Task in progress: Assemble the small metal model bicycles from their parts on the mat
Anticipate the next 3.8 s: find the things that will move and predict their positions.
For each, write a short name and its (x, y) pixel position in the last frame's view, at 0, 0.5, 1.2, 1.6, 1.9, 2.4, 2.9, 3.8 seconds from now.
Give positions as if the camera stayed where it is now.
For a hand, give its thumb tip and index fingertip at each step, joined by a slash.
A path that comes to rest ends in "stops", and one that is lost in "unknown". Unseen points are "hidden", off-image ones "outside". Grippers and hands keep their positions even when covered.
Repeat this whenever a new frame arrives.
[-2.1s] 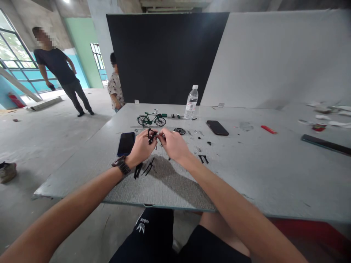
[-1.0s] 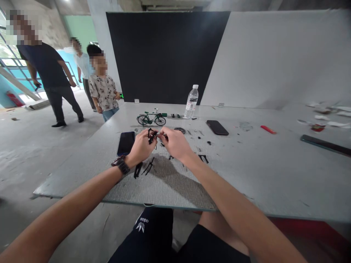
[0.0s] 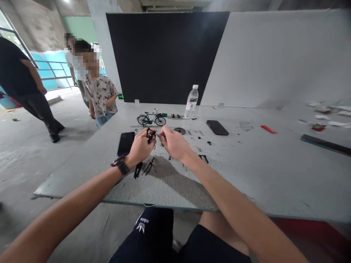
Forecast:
left hand: (153, 137)/(157, 132) (153, 136)/(157, 131) (151, 135)/(156, 129) (152, 136)/(156, 130) (152, 135)/(157, 130) (150, 129)/(155, 127) (144, 121)/(156, 128) (141, 120)/(153, 129)

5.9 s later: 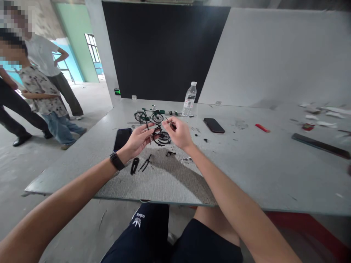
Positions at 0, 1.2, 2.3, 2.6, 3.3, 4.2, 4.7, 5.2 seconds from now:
small screwdriver: (171, 124) (168, 128) (168, 129) (168, 129) (171, 125) (174, 128) (171, 130) (173, 132)
left hand: (153, 129)/(155, 124) (147, 125)/(146, 123) (150, 125)/(147, 122) (151, 126)/(150, 123) (159, 132)/(160, 128) (149, 124)/(150, 125) stops
right hand: (163, 121)/(166, 127) (160, 128)/(164, 132) (160, 128)/(163, 131) (161, 127)/(163, 130) (163, 123)/(165, 127) (166, 127)/(171, 132) (168, 128)/(167, 134) (168, 135)/(170, 137)

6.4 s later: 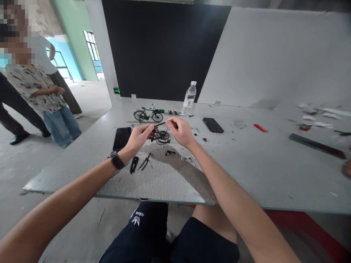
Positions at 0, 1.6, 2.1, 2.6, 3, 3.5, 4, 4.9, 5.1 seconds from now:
black model bicycle frame: (157, 134) (156, 128) (152, 123) (153, 122) (162, 128) (163, 128) (162, 124) (156, 128) (155, 128)
left hand: (156, 126)/(157, 133) (156, 124)/(155, 127) (152, 118)/(151, 122) (155, 116)/(153, 120) (165, 121)/(162, 124) (168, 121)/(162, 126) (166, 116)/(163, 119) (161, 117)/(161, 122) (163, 120)/(161, 122)
right hand: (166, 120)/(167, 127) (170, 132)/(170, 131) (173, 136)/(175, 132) (176, 127)/(176, 128) (171, 124)/(170, 128) (170, 122)/(172, 127) (166, 117)/(164, 120) (161, 125)/(161, 122) (163, 122)/(161, 122)

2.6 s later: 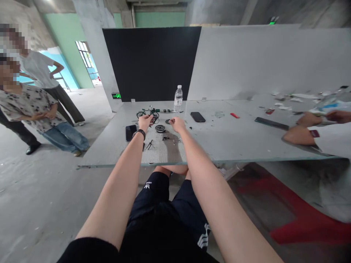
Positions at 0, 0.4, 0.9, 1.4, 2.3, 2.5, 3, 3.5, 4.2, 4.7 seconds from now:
black model bicycle frame: (152, 119) (159, 123) (160, 122) (159, 119) (155, 122) (155, 122) (153, 123) stops
left hand: (154, 115)/(152, 118) (161, 117)/(159, 120) (163, 117)/(159, 121) (161, 113)/(159, 116) (158, 115)/(158, 119) (159, 117)/(158, 118) (158, 116)/(157, 117) (156, 116)/(155, 118) stops
right hand: (170, 121)/(170, 122) (166, 119)/(166, 122) (164, 118)/(167, 121) (161, 114)/(160, 117) (158, 120)/(158, 118) (160, 118)/(158, 118) (157, 122)/(156, 117) (159, 124)/(155, 123) (159, 122)/(157, 123) (158, 122)/(157, 121)

